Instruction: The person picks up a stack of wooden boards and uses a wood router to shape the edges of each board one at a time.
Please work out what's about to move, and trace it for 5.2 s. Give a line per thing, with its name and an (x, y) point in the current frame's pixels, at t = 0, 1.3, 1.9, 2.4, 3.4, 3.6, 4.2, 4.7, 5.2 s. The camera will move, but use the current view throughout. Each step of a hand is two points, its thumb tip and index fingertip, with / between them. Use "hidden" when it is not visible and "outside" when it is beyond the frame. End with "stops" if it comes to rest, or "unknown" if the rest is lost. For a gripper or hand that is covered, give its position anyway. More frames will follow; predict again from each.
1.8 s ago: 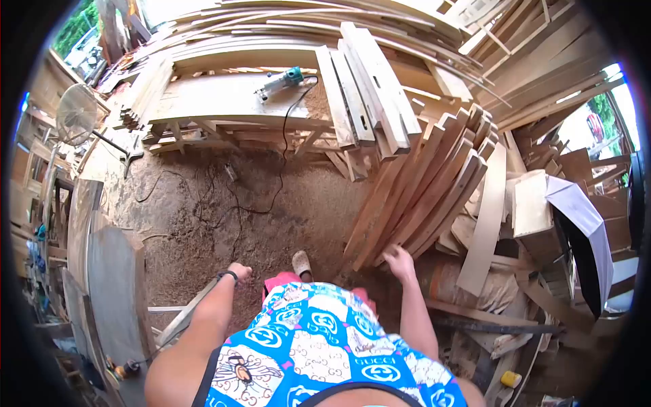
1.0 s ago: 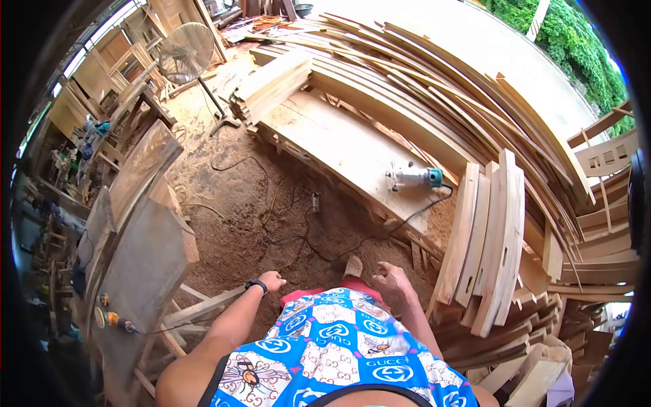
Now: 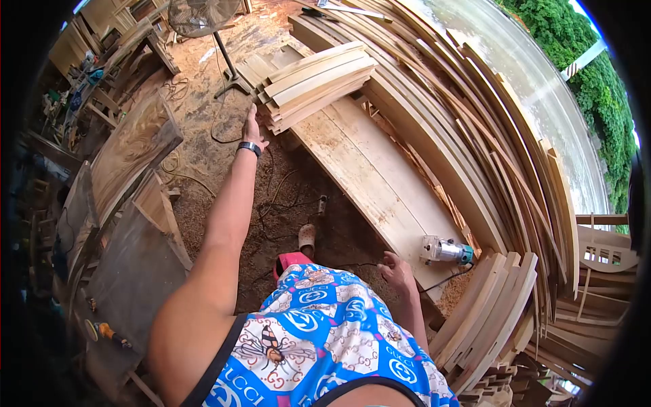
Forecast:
stack of short wooden boards: (315, 86) (319, 79) (323, 85) (347, 120) (424, 206) (420, 208) (420, 213) stops
teal and silver wood router: (448, 251) (448, 251) (448, 251) (448, 251) (448, 251) (448, 251) (450, 252) (450, 255) (457, 270)
short narrow wooden board: (310, 64) (320, 57) (321, 64) (344, 97) (428, 191) (425, 192) stops
left hand: (256, 101)/(252, 112) (308, 50)/(317, 70) (312, 58)/(322, 76) (332, 94)/(347, 111) (424, 170)/(432, 182) (428, 177)/(431, 184) (426, 201)/(410, 187) (426, 198)/(410, 185) (424, 188)/(413, 190)
right hand: (379, 263)/(387, 251) (337, 75)/(343, 95) (332, 76)/(349, 96) (361, 114)/(370, 121) (456, 199)/(445, 202) (451, 198)/(445, 198) (460, 243)/(449, 247) (456, 244)/(452, 242) (471, 262)/(464, 255)

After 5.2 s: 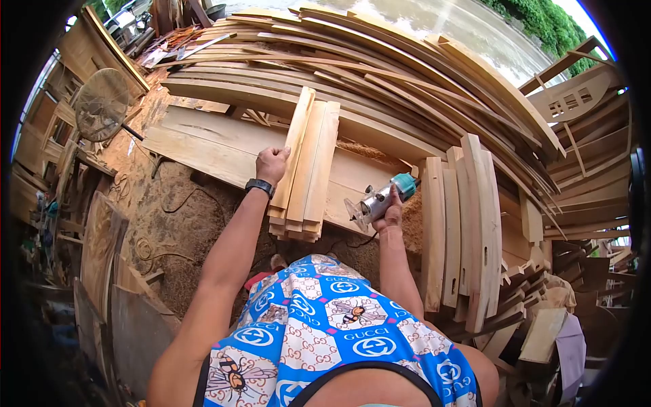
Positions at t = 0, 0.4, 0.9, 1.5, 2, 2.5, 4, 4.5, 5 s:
teal and silver wood router: (384, 199) (390, 179) (394, 179) (390, 199) (363, 233) (350, 223) (330, 212) (325, 189) (331, 174)
short narrow wooden board: (292, 151) (307, 157) (315, 157) (312, 164) (312, 164) (310, 171) (316, 170) (324, 165) (324, 165)
left hand: (289, 146)/(285, 154) (305, 162)/(296, 164) (318, 181)/(308, 163) (354, 204)/(354, 183) (358, 219)/(369, 206) (321, 158)/(327, 137) (306, 193)/(312, 148) (308, 194)/(312, 151) (321, 226)/(304, 179)
right hand: (393, 183)/(385, 182) (387, 171)/(381, 164) (383, 174)/(389, 163) (369, 203)/(378, 189) (328, 245)/(349, 229) (317, 226)/(330, 221) (302, 213)/(318, 196) (299, 188)/(314, 182) (304, 173)/(318, 166)

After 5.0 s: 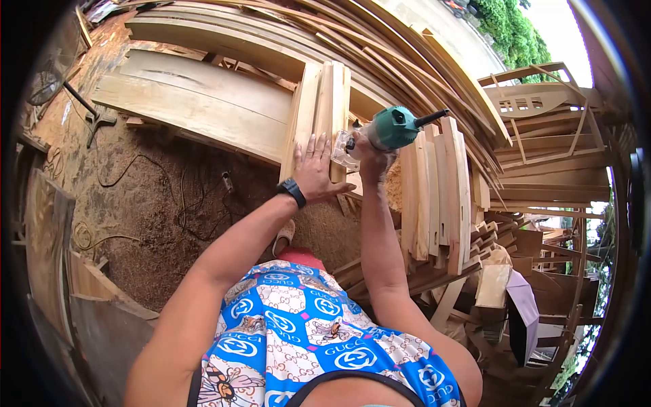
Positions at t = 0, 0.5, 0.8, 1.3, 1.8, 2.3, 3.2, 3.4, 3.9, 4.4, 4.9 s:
teal and silver wood router: (380, 134) (378, 100) (376, 68) (374, 42) (432, 99) (462, 143) (391, 168) (387, 167) (383, 166) (382, 140) (381, 115)
left hand: (347, 184)/(329, 136) (348, 180)/(326, 135) (346, 181)/(327, 135) (348, 181)/(328, 136) (361, 109)/(334, 83) (339, 112)/(339, 111) (328, 160)/(336, 112) (326, 157)/(334, 113) (327, 157)/(335, 114) (324, 153)/(331, 106) (352, 171)/(326, 125)
right hand: (357, 130)/(370, 125) (355, 97)/(368, 91) (354, 65)/(365, 65) (358, 40)/(370, 38) (414, 93)/(426, 91) (444, 133)/(458, 130) (361, 171)/(380, 153) (359, 168)/(381, 149) (358, 163)/(379, 147) (357, 140)/(377, 123) (358, 114)/(372, 106)

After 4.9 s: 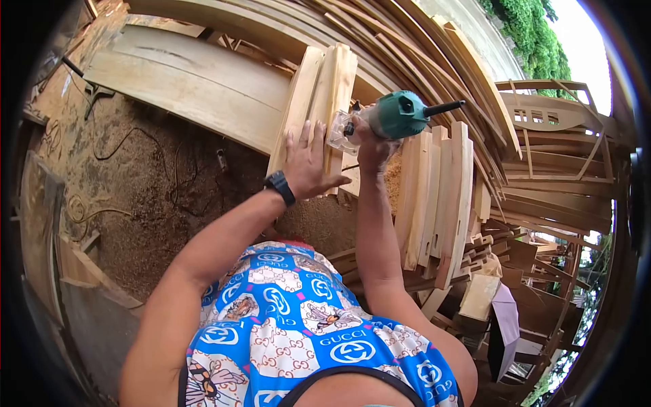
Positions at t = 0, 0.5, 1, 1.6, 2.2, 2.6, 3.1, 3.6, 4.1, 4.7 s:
teal and silver wood router: (384, 119) (386, 70) (383, 26) (436, 52) (406, 77) (385, 161) (364, 185) (368, 158) (375, 107) (380, 51)
short narrow wooden board: (338, 112) (338, 112) (338, 112) (334, 119) (326, 120) stops
left hand: (344, 176)/(321, 121) (345, 176)/(327, 123) (343, 179)/(327, 126) (347, 125)/(335, 102) (326, 119)/(326, 98) (318, 127)/(326, 103) (318, 127)/(328, 104) (317, 126)/(327, 101) (319, 148)/(317, 106) (327, 160)/(316, 111)
right hand: (357, 114)/(374, 107) (359, 69)/(374, 62) (363, 23)/(377, 20) (416, 43)/(426, 43) (380, 72)/(389, 72) (356, 156)/(370, 152) (329, 183)/(353, 170) (338, 154)/(355, 144) (347, 101)/(366, 93) (357, 46)/(374, 43)

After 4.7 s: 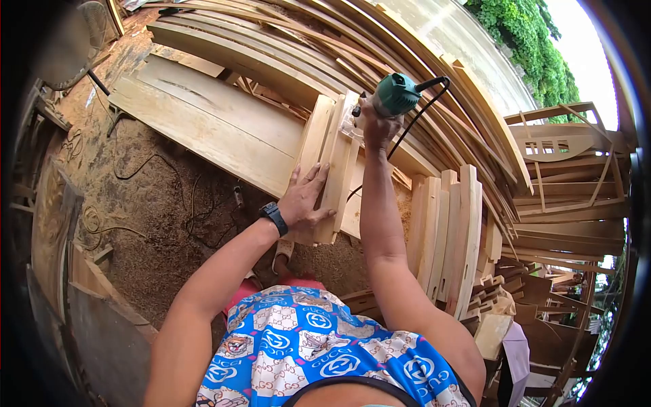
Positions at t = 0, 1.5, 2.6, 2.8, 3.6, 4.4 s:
teal and silver wood router: (384, 102) (369, 68) (353, 162) (352, 165) (347, 190) (399, 254)
left hand: (333, 210)/(324, 161) (336, 222)/(329, 181) (334, 218)/(307, 175) (304, 179)/(294, 144) (328, 150)/(348, 136) (349, 156)/(332, 128)
right hand: (363, 97)/(379, 94) (346, 73)/(354, 66) (322, 169)/(332, 161) (322, 172)/(331, 166) (312, 197)/(325, 189) (359, 253)/(393, 234)

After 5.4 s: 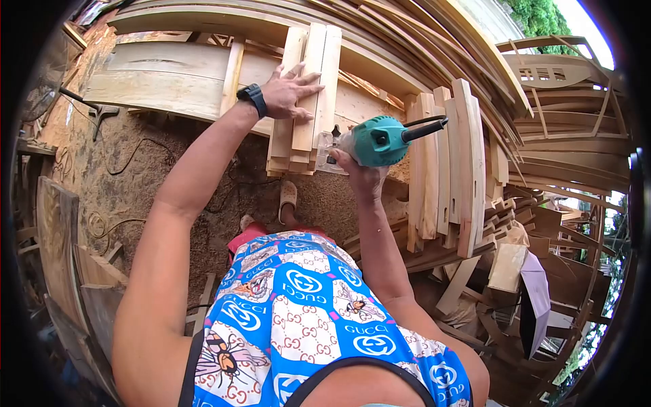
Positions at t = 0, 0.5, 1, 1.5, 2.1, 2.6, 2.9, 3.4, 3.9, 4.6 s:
teal and silver wood router: (367, 143) (362, 131) (364, 93) (363, 56) (365, 10) outside outside outside (319, 13) (311, 55)
left hand: (310, 111)/(322, 79) (314, 107)/(320, 81) (310, 121)/(294, 92) (333, 135)/(299, 91) (331, 135)/(299, 91) (332, 132)/(306, 89) (333, 129)/(327, 100) (330, 127)/(325, 100) (329, 127)/(330, 101) (307, 132)/(307, 128)
right hand: (332, 151)/(353, 134) (330, 134)/(349, 122) (334, 95)/(349, 89) (337, 57)/(352, 47) (341, 10)/(357, 5) outside outside outside (295, 24)/(303, 18) (286, 72)/(295, 56)

